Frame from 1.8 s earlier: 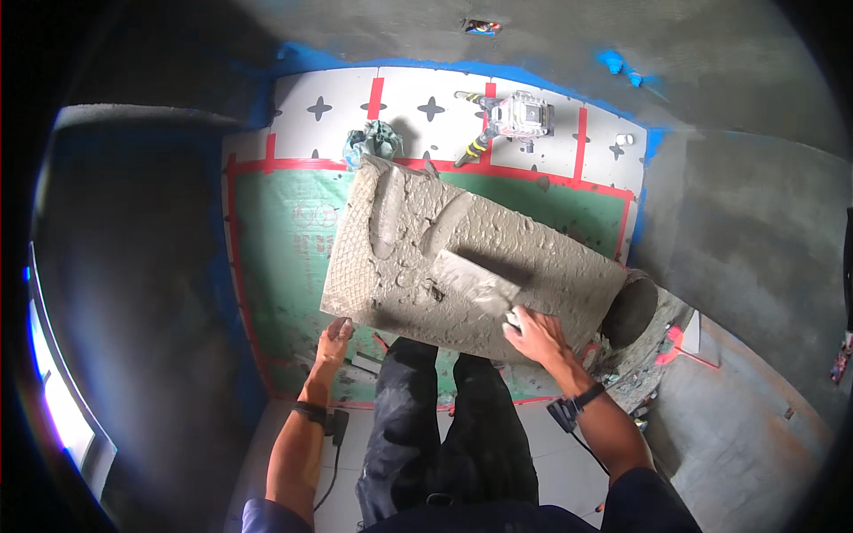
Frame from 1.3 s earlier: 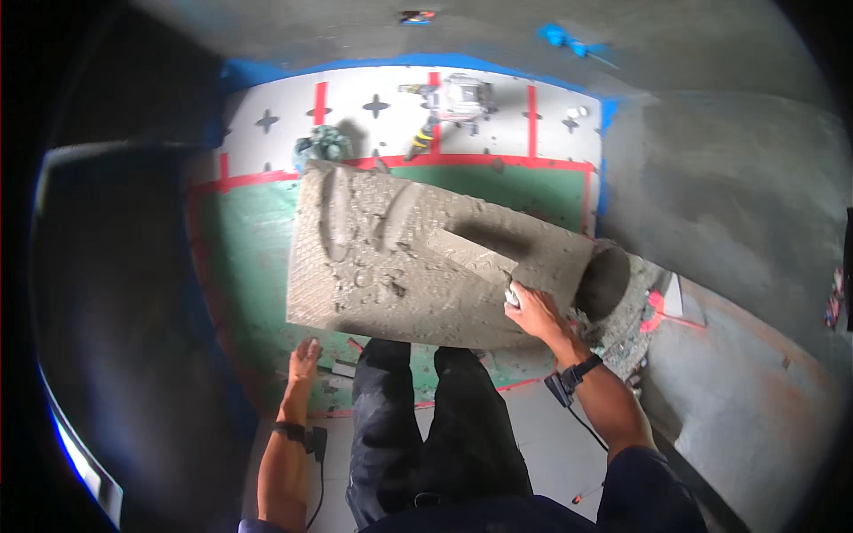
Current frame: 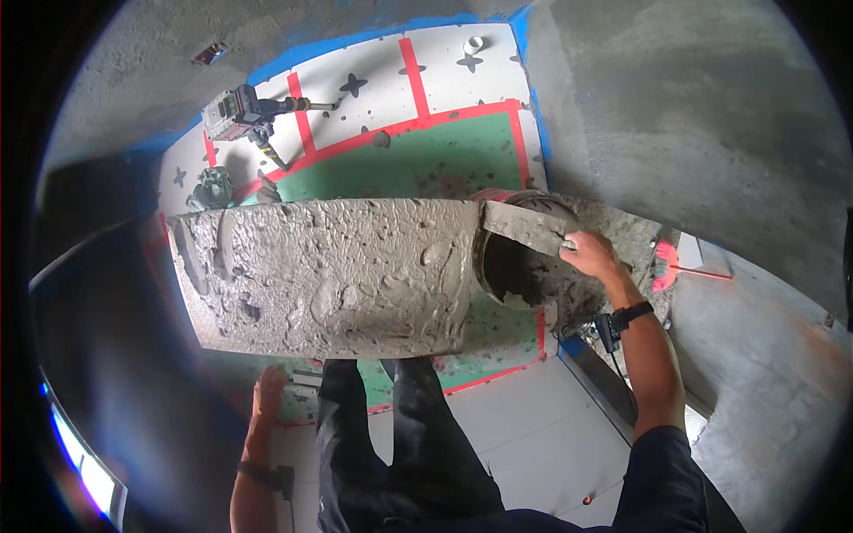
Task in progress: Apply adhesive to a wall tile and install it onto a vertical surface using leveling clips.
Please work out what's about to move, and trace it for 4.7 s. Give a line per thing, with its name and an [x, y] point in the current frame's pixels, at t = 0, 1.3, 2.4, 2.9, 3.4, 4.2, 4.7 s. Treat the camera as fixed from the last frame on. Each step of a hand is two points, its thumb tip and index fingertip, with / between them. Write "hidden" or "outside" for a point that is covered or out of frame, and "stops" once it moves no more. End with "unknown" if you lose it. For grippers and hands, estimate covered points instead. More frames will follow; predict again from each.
mortar-covered trowel with red and white handle: [536, 232] [534, 238] [501, 369] [547, 289] [534, 237] [459, 209] [321, 204]
left hand: [282, 375]/[282, 366] [309, 384]/[309, 378] [329, 385]/[325, 377] [292, 399]/[291, 394] [331, 396]/[331, 389] [329, 394]/[328, 387] [291, 397]/[297, 394]
right hand: [564, 252]/[570, 243] [524, 298]/[536, 290] [507, 406]/[513, 401] [557, 326]/[566, 318] [561, 259]/[569, 251] [495, 222]/[500, 210] [344, 211]/[353, 199]

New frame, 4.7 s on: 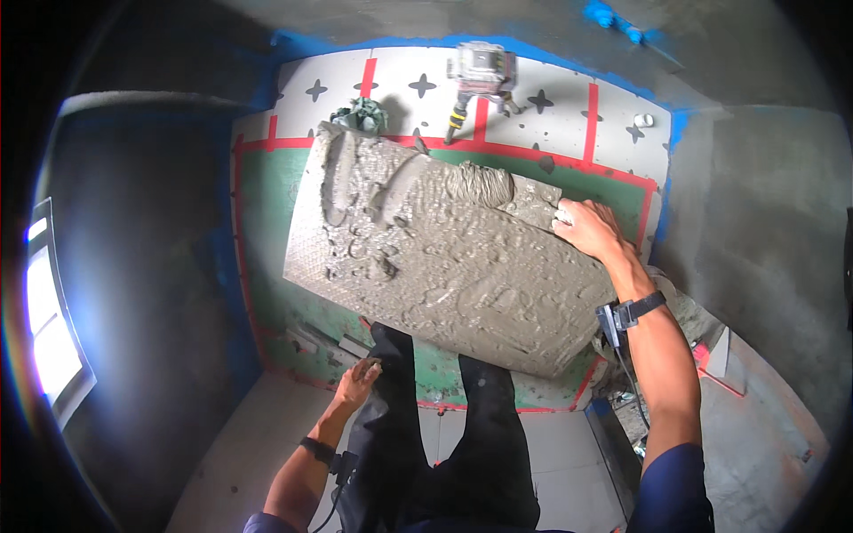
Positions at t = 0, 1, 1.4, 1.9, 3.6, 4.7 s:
mortar-covered trowel with red and white handle: [536, 204] [482, 189] [427, 147] [371, 178] [346, 292] [411, 301]
left hand: [376, 367]/[377, 364] [330, 362]/[337, 360] [295, 273]/[298, 265] [293, 168]/[303, 159] [249, 346]/[251, 333] [251, 343]/[254, 335]
right hand: [560, 224]/[567, 216] [515, 243]/[526, 233] [447, 166]/[458, 162] [400, 225]/[405, 210] [349, 328]/[365, 322] [404, 317]/[399, 317]

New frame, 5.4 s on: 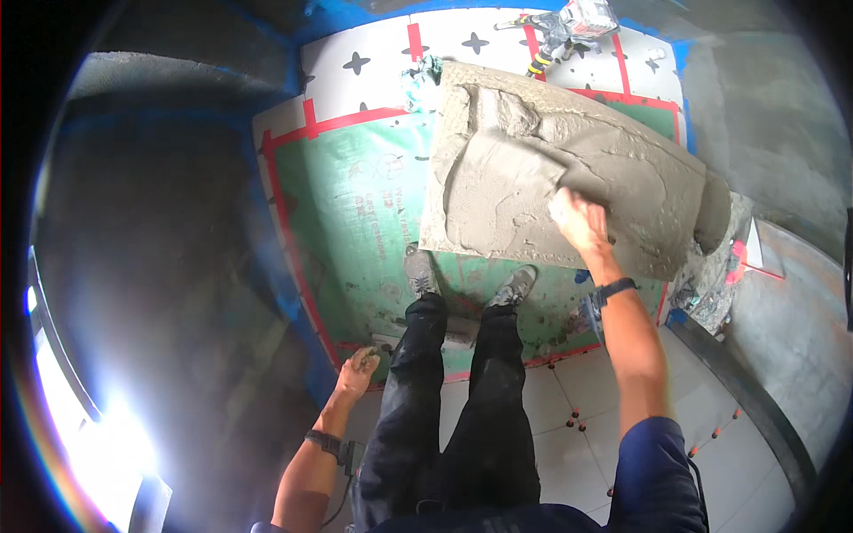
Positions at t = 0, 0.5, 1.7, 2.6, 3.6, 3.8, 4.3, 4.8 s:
mortar-covered trowel with red and white handle: [529, 171] [484, 176] [421, 218] [490, 145] [531, 193] [608, 175] [481, 181] [619, 210]
left hand: [376, 359]/[373, 351] [373, 350]/[372, 343] [363, 352]/[365, 348] [360, 347]/[358, 339] [367, 350]/[368, 342] [372, 347]/[373, 341] [351, 355]/[353, 347] [382, 345]/[379, 339]
right hand: [555, 209]/[565, 202] [490, 185]/[485, 200] [446, 240]/[448, 245] [507, 160]/[516, 172] [556, 229]/[570, 226] [608, 202]/[623, 193] [491, 211]/[503, 207] [615, 226]/[605, 232]

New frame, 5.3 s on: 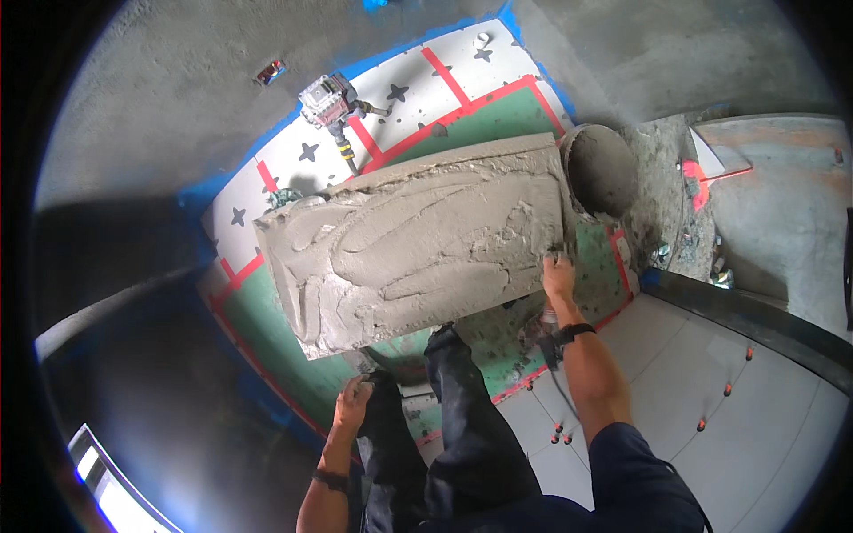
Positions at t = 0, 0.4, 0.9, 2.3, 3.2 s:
mortar-covered trowel with red and white handle: [562, 229] [374, 267] [361, 251] [428, 231] [568, 162]
left hand: [369, 388]/[365, 378] [350, 414]/[349, 408] [344, 430]/[341, 422] [390, 384]/[385, 379] [414, 389]/[407, 385]
right hand: [547, 256]/[555, 254] [394, 297]/[402, 291] [361, 277]/[367, 279] [437, 255]/[443, 256] [594, 180]/[596, 178]

